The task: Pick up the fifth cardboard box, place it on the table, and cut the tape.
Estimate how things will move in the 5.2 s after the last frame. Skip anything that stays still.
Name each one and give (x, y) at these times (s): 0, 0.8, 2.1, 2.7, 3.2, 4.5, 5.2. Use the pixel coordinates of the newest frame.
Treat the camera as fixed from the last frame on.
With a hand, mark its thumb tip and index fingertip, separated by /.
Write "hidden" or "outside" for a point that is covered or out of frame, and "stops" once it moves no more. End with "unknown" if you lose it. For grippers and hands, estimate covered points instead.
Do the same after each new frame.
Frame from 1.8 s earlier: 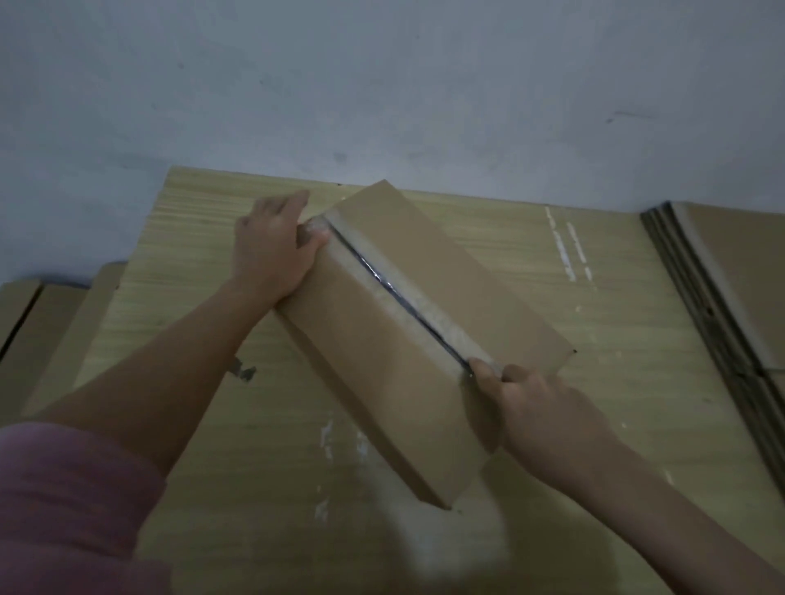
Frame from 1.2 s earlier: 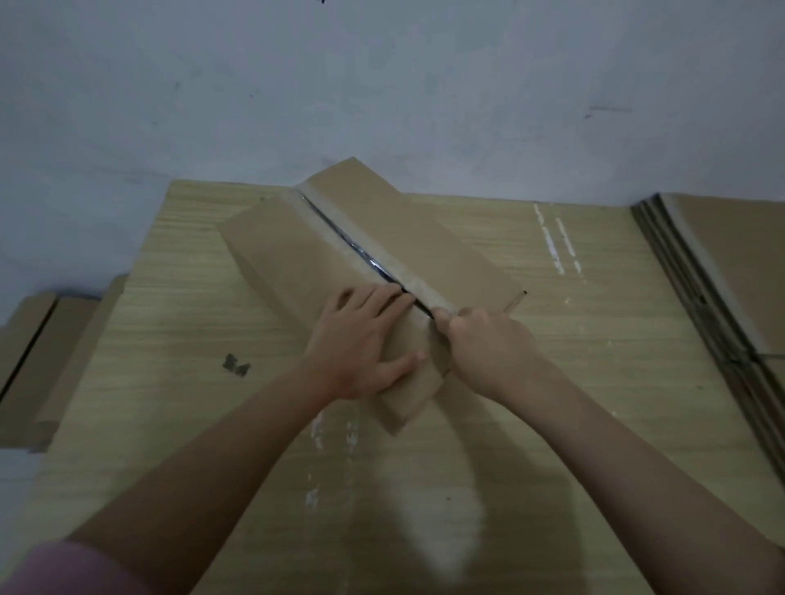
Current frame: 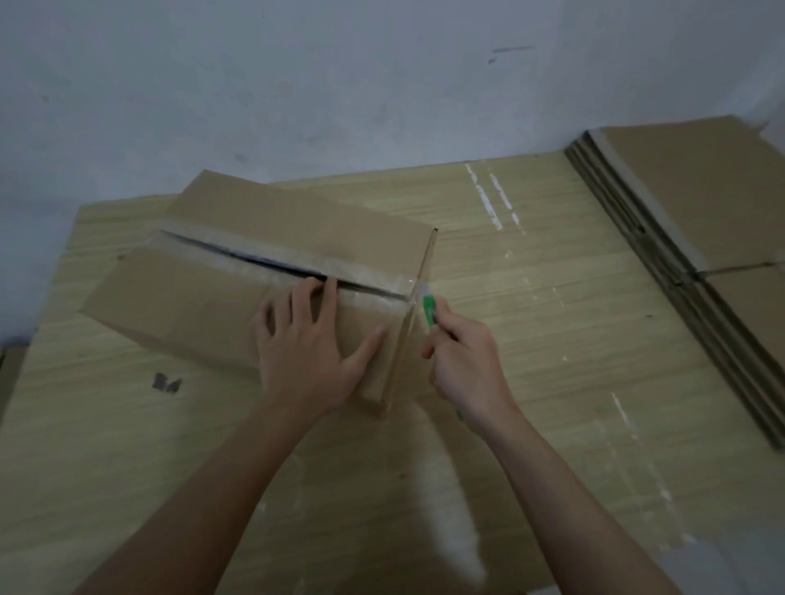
taped brown cardboard box with printed interior: (280, 282) (273, 279) (274, 279) (273, 276) (280, 273) (287, 270) (295, 272)
green utility knife: (437, 331) (422, 308) (450, 327) (437, 332) (442, 331) (434, 320) (443, 339)
left hand: (378, 325)/(327, 287) (380, 324)/(326, 272) (372, 330)/(372, 272) (375, 328)/(376, 271) (411, 346)/(382, 288) (403, 348)/(383, 294) (419, 338)/(393, 296)
right hand: (434, 325)/(421, 299) (433, 319)/(411, 312) (434, 303)/(413, 312) (422, 317)/(391, 307) (448, 337)/(423, 301) (460, 332)/(410, 325) (454, 350)/(416, 334)

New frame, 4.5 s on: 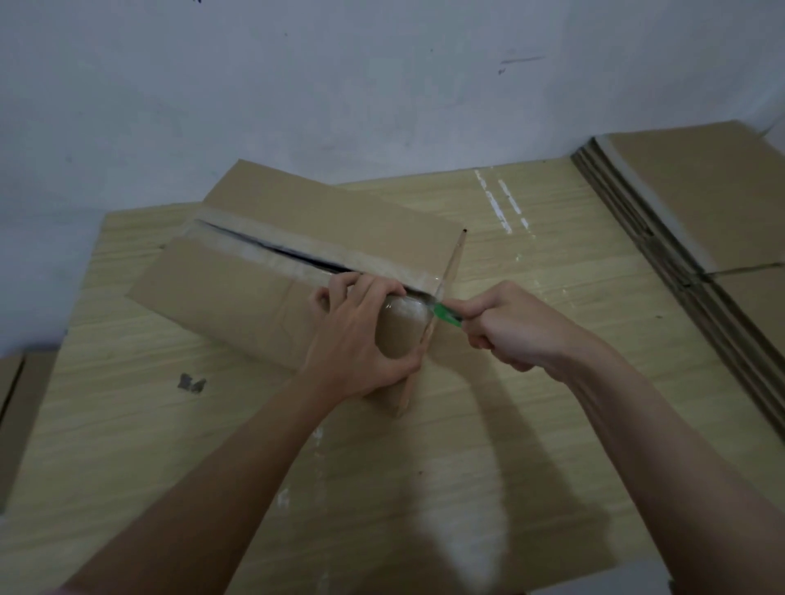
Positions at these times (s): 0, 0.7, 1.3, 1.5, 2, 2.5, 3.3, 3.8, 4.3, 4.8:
taped brown cardboard box with printed interior: (313, 272) (320, 275) (321, 279) (322, 280) (317, 281) (315, 281) (315, 285) (315, 293) (302, 333) (300, 263)
green utility knife: (454, 319) (462, 338) (483, 354) (475, 350) (478, 351) (467, 351) (520, 337) (398, 263) (400, 207) (450, 335)
left hand: (424, 347)/(403, 296) (439, 337)/(411, 298) (427, 311)/(424, 302) (431, 310)/(426, 301) (430, 314)/(425, 304) (419, 314)/(419, 299) (418, 326)/(410, 315) (324, 395)/(323, 395) (311, 332)/(268, 267) (358, 307)/(358, 288)
right hand: (478, 330)/(431, 324) (472, 348)/(436, 332) (473, 353)/(455, 337) (469, 350)/(450, 333) (465, 348)/(445, 329) (454, 348)/(434, 328) (509, 337)/(500, 313) (356, 286)/(404, 271) (373, 222)/(404, 220) (408, 324)/(431, 337)

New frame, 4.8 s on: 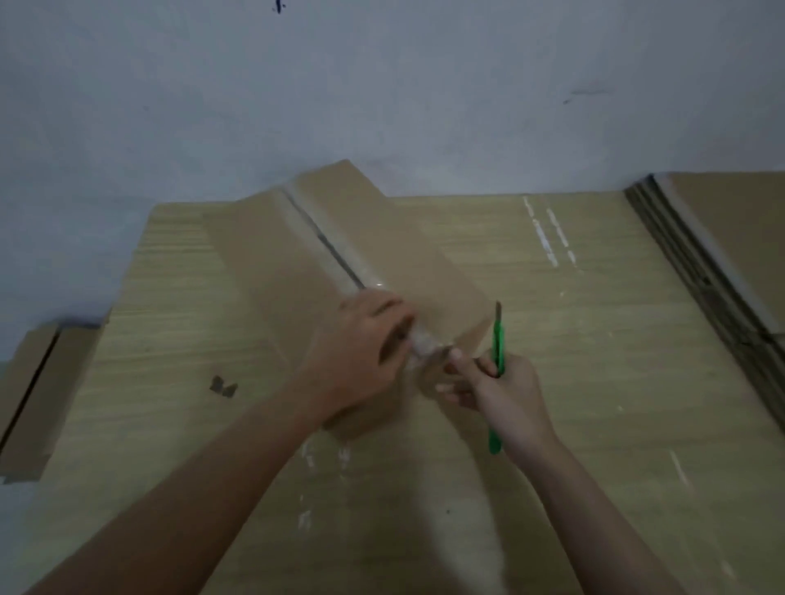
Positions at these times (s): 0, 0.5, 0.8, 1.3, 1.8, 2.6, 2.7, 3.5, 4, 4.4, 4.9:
taped brown cardboard box with printed interior: (350, 282) (354, 289) (355, 286) (373, 276) (411, 260) (396, 260) (388, 271) (376, 272) stops
green utility knife: (497, 374) (492, 351) (494, 341) (498, 368) (507, 346) (509, 352) (490, 369) (502, 375) (490, 368) (493, 386) (523, 364)
left hand: (404, 334)/(404, 312) (418, 359)/(392, 339) (421, 380)/(378, 319) (436, 369)/(399, 283) (481, 293)/(439, 252) (479, 323)/(436, 288) (477, 350)/(432, 304) (462, 344)/(448, 308) (459, 343)/(447, 303) (457, 342)/(450, 304) (469, 345)/(449, 309)
right hand: (452, 355)/(477, 374) (441, 327)/(448, 349) (444, 316)/(452, 344) (501, 318)/(476, 346) (497, 307)/(510, 259) (493, 321)/(485, 274) (476, 339)/(467, 297) (490, 354)/(472, 317) (479, 349)/(455, 321) (471, 358)/(452, 339) (525, 377)/(523, 330)

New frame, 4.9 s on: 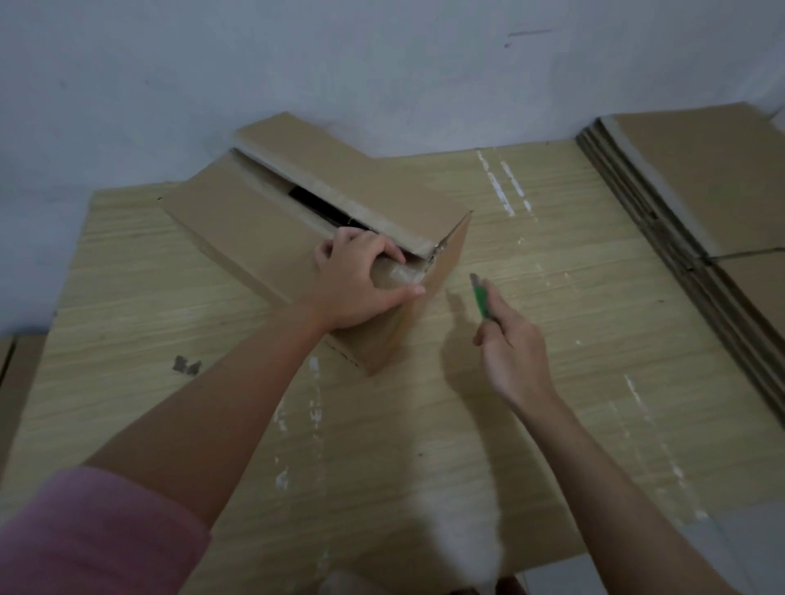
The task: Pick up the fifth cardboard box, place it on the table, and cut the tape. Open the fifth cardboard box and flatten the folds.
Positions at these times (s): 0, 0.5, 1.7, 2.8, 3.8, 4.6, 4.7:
taped brown cardboard box with printed interior: (324, 227) (337, 249) (292, 313) (274, 303) (144, 307) (109, 358) (69, 349)
green utility knife: (483, 307) (532, 329) hidden hidden (536, 328) stops
left hand: (424, 288)/(406, 260) (413, 326)/(404, 289) (327, 334)/(307, 315) (90, 258)/(66, 190) (59, 232)/outside (58, 290)/(83, 215) (25, 266)/(71, 215)
right hand: (486, 319)/(481, 275) (505, 322)/(502, 296) (409, 273)/(432, 238) (416, 219)/(459, 226) (318, 383)/(291, 362) (25, 402)/(153, 362) (74, 398)/(102, 304)

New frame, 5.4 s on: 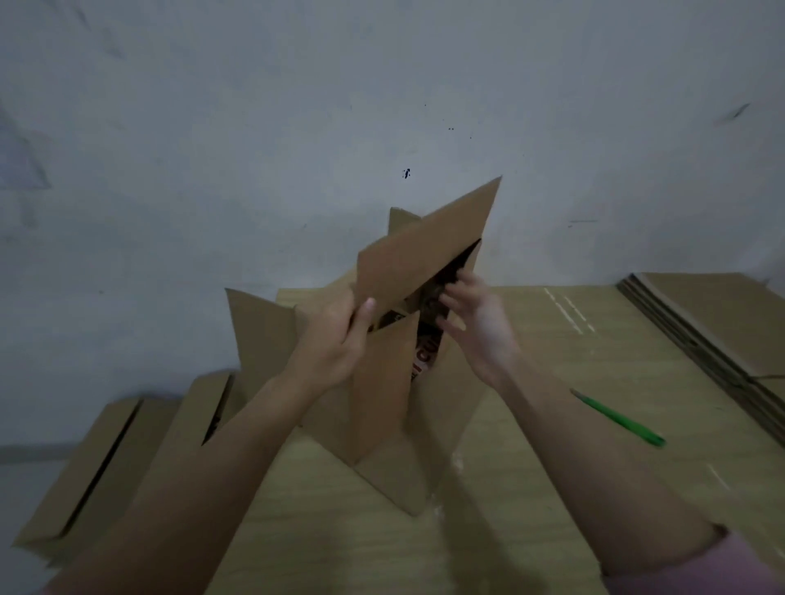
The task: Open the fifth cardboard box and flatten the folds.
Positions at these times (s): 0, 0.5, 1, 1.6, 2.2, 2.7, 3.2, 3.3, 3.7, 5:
taped brown cardboard box with printed interior: (380, 350) (402, 379) (430, 386) (430, 366) (427, 383) (431, 391) (435, 390) (434, 396) (437, 406) (496, 408)
left hand: (371, 295)/(371, 312) (440, 328)/(435, 322) (479, 366)/(478, 344) (371, 330)/(333, 322) (384, 348)/(364, 327) (415, 352)/(404, 330) (420, 390)/(407, 365) (416, 405)/(404, 381) (423, 409)/(409, 375) (405, 364)/(407, 363)
right hand: (449, 287)/(451, 268) (454, 368)/(446, 367) (492, 298)/(487, 285) (479, 310)/(486, 303) (440, 344)/(458, 321) (428, 348)/(434, 327) (443, 373)/(444, 354) (446, 398)/(450, 375) (448, 407)/(457, 378) (593, 383)/(603, 385)

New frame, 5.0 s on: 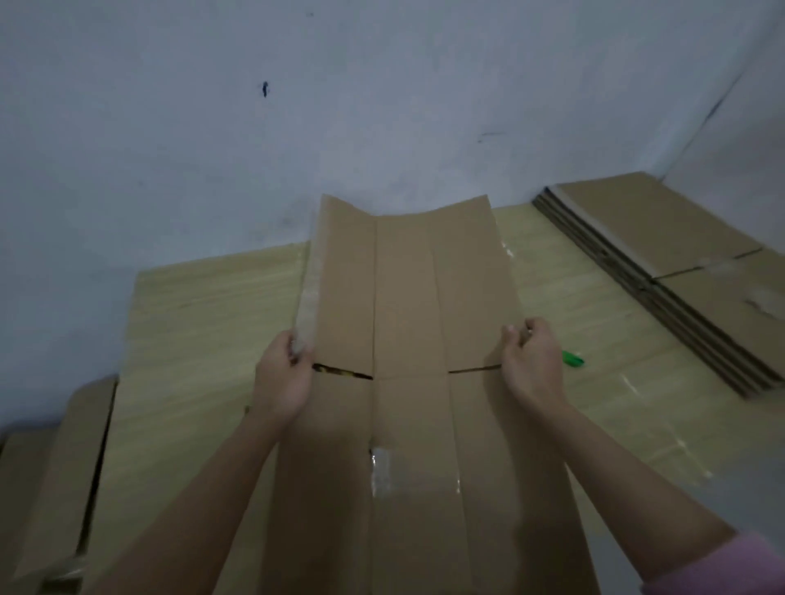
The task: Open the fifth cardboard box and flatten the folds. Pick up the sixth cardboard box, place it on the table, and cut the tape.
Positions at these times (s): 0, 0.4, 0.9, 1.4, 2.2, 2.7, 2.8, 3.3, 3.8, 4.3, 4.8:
taped brown cardboard box with printed interior: (411, 380) (602, 267) (749, 236) (735, 244) (756, 221) (756, 221) hidden hidden hidden hidden hidden
plain brown cardboard box: (71, 478) (71, 478) (71, 478) (71, 478) (71, 478) (71, 478) (71, 478) (71, 478) (71, 478) (97, 474) (60, 470)
left hand: (303, 345)/(307, 342) (491, 229)/(479, 224) (661, 234)/(653, 235) (659, 254)/(630, 256) (612, 193)/(572, 169) (294, 242)/(238, 192) (201, 279)/(136, 226) outside outside (52, 494)/(39, 482) (18, 481)/outside
right hand: (514, 324)/(524, 322) (694, 222)/(698, 228) outside (697, 240)/(693, 226) (647, 170)/(630, 179) (375, 167)/(369, 154) (304, 203)/(302, 189) (16, 389)/(31, 362) outside/(1, 428) (126, 466)/(184, 437) (84, 466)/(144, 457)

